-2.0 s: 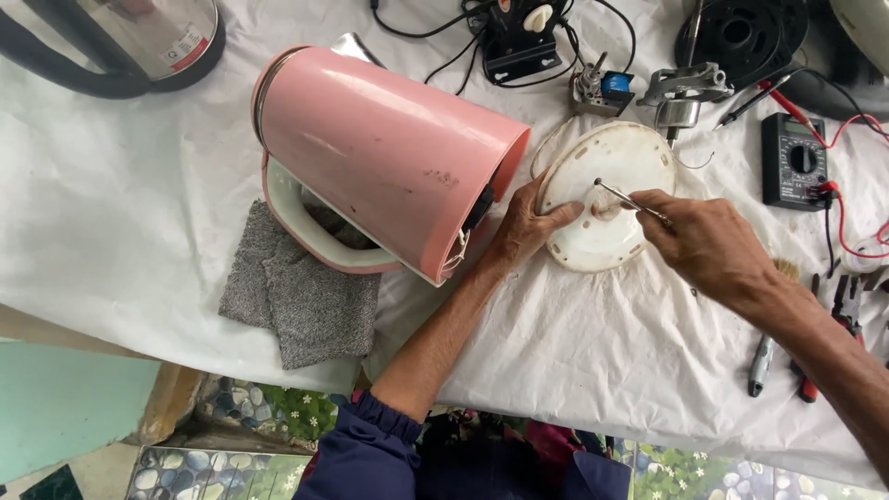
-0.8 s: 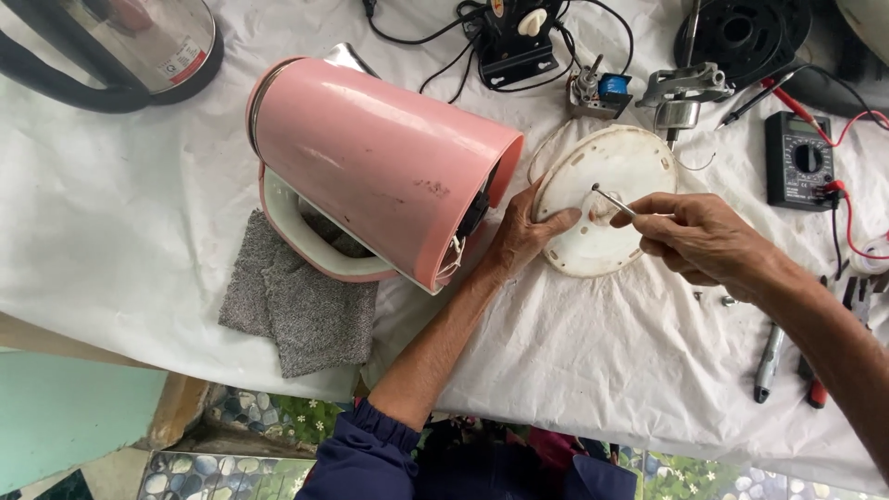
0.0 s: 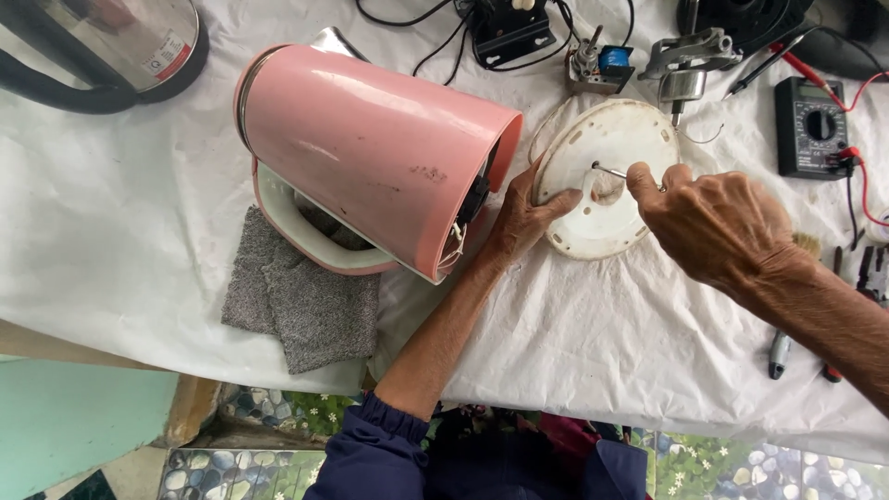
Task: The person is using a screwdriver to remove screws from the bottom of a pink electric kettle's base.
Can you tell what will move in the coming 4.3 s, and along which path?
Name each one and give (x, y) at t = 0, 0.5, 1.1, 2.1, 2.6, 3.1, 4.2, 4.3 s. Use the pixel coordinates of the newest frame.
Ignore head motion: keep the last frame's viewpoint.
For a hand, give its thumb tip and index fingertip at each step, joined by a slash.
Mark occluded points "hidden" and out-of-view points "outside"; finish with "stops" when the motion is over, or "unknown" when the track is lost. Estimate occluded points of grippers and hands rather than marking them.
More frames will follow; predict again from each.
round white plastic kettle base cover: (606, 179) (608, 178) (617, 179) (621, 191) (615, 177) (611, 162) stops
thin clear-handled screwdriver: (624, 175) (631, 180) (632, 201) (739, 207) (744, 203) (626, 205) (620, 195) (618, 194)
left hand: (581, 192)/(575, 157) (585, 187)/(576, 153) (589, 196)/(587, 155) (582, 194)/(580, 185) (579, 189)/(581, 173) (588, 175)/(579, 167) (586, 177)/(575, 159) (587, 177)/(576, 158)
right hand: (664, 191)/(652, 163) (649, 196)/(646, 182) (645, 210)/(614, 212) (728, 219)/(732, 193) (725, 225)/(728, 192) (626, 223)/(627, 187) (622, 207)/(616, 184) (620, 207)/(616, 184)

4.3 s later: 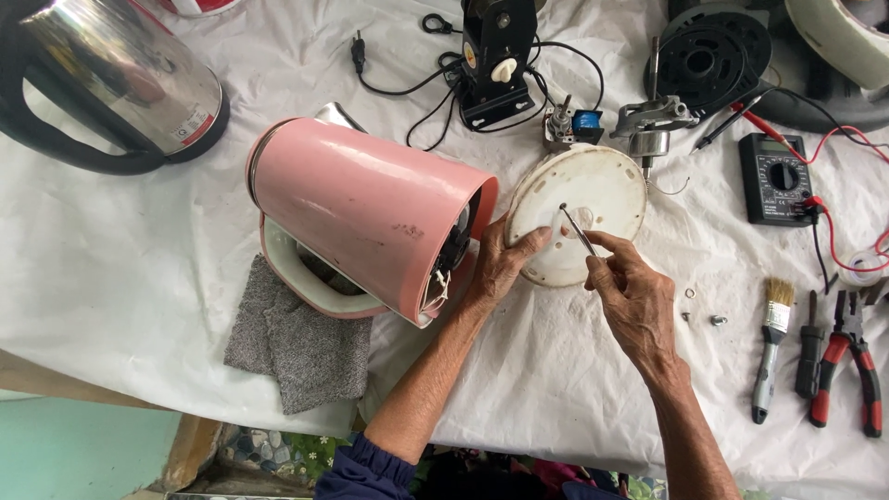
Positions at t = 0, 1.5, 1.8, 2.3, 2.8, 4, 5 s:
thin clear-handled screwdriver: (589, 246) (587, 223) (587, 223) (598, 229) (599, 232) (603, 234) (607, 239)
right hand: (591, 257)/(586, 236) (617, 268)/(604, 234) (608, 241)/(609, 224) (600, 233)/(596, 230) (602, 237)/(576, 245) (609, 239)/(581, 232) (619, 253)/(594, 212)

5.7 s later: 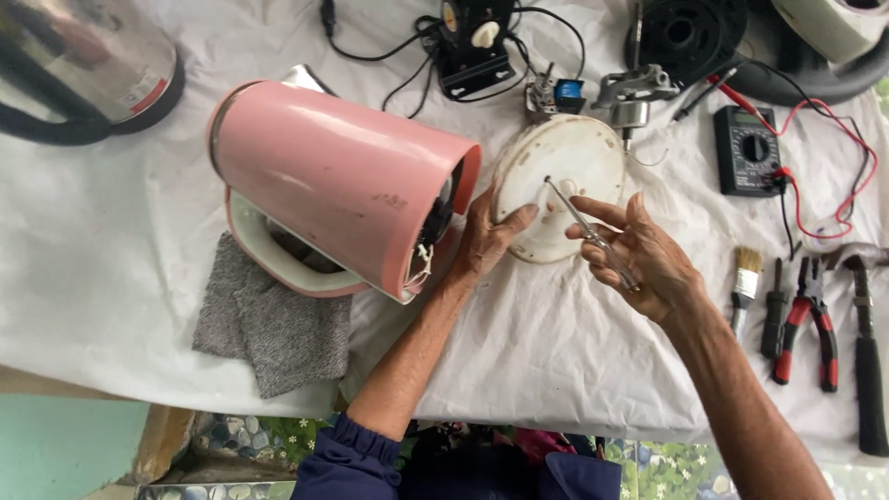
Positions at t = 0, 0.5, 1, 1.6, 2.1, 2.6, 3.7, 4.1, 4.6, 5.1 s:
thin clear-handled screwdriver: (593, 235) (588, 236) (579, 229) (587, 222) (589, 222) (583, 227) (570, 223) (574, 213) (589, 210) (593, 207)
right hand: (637, 192)/(576, 204) (624, 208)/(571, 210) (580, 246)/(572, 220) (589, 238)/(580, 208) (588, 235)/(573, 199) (585, 229)/(569, 220) (568, 229)/(551, 219) (579, 219)/(561, 211) (591, 211)/(579, 201) (593, 223)/(585, 198)

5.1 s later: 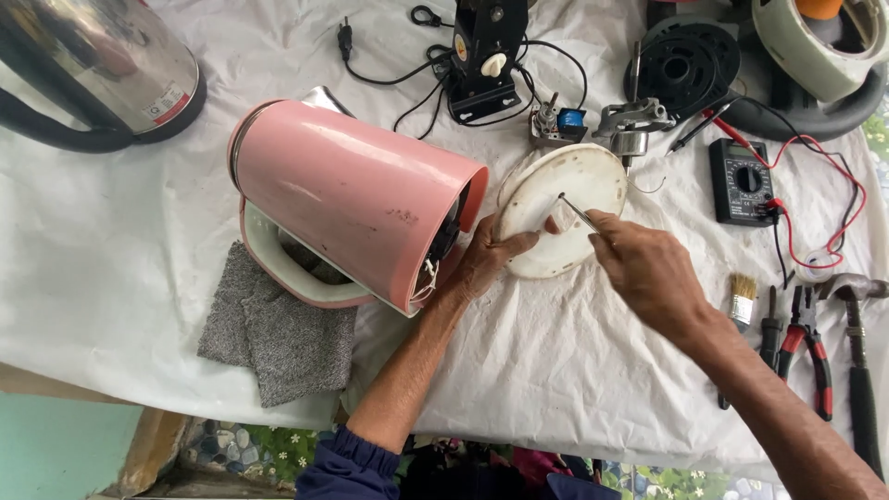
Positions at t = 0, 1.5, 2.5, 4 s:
round white plastic kettle base cover: (561, 211) (560, 209) (569, 213) (569, 296)
thin clear-handled screwdriver: (596, 228) (598, 226) (603, 225) (602, 299)
left hand: (545, 236)/(542, 217) (543, 245)/(533, 213) (560, 245)/(560, 222) (543, 324)/(556, 315)
right hand: (596, 243)/(588, 219) (601, 229)/(588, 214) (604, 228)/(587, 239) (615, 323)/(618, 323)

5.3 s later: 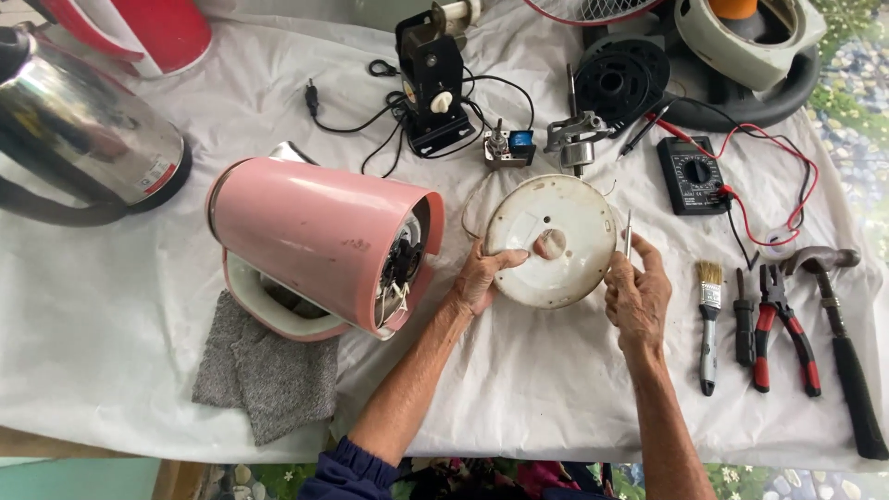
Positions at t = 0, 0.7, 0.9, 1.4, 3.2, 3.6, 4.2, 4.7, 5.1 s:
thin clear-handled screwdriver: (628, 247) (612, 246) (614, 245) (653, 267) hidden hidden hidden (570, 260) (573, 258)
left hand: (534, 255)/(518, 234) (529, 256)/(516, 233) (537, 257)/(520, 232) (505, 245)/(500, 194) (504, 222)/(497, 217) (510, 226)/(502, 216) (517, 232)/(509, 208) (523, 241)/(522, 222) (528, 246)/(516, 234)
right hand: (621, 255)/(628, 238) (603, 255)/(607, 243) (603, 255)/(606, 243) (618, 274)/(630, 268) unknown

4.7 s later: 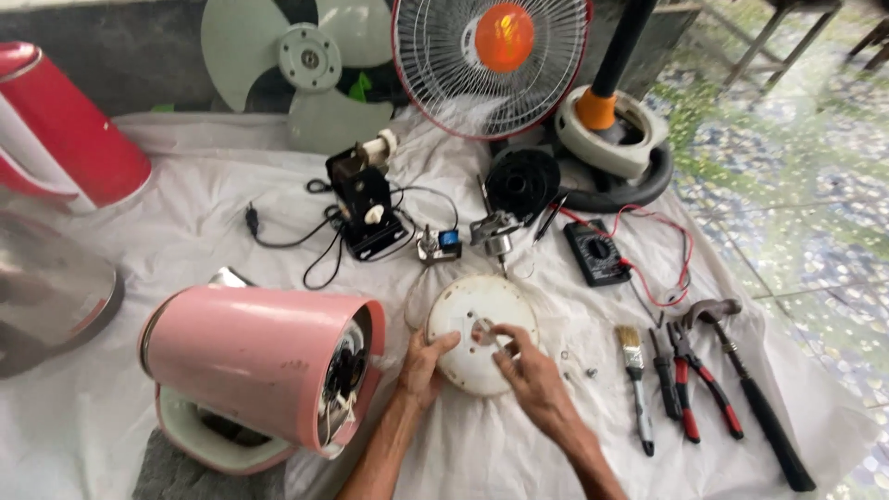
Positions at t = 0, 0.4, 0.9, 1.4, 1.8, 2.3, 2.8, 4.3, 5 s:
thin clear-handled screwdriver: (501, 347) (504, 344) (500, 345) (498, 340) (501, 329) (504, 324) (500, 314) stops
left hand: (459, 334)/(458, 314) (464, 338)/(453, 327) (467, 336)/(457, 330) (474, 339)/(462, 327) (479, 342)/(462, 321) (488, 345)/(462, 315) (460, 356)/(471, 315) (483, 338)/(465, 322) (480, 336)/(462, 319)
right hand: (497, 356)/(492, 333) (504, 358)/(500, 337) (501, 354)/(495, 338) (502, 349)/(495, 337) (506, 335)/(501, 331) (503, 322)/(502, 324) (503, 316)/(507, 335) (497, 311)/(512, 322) (499, 319)/(501, 334)

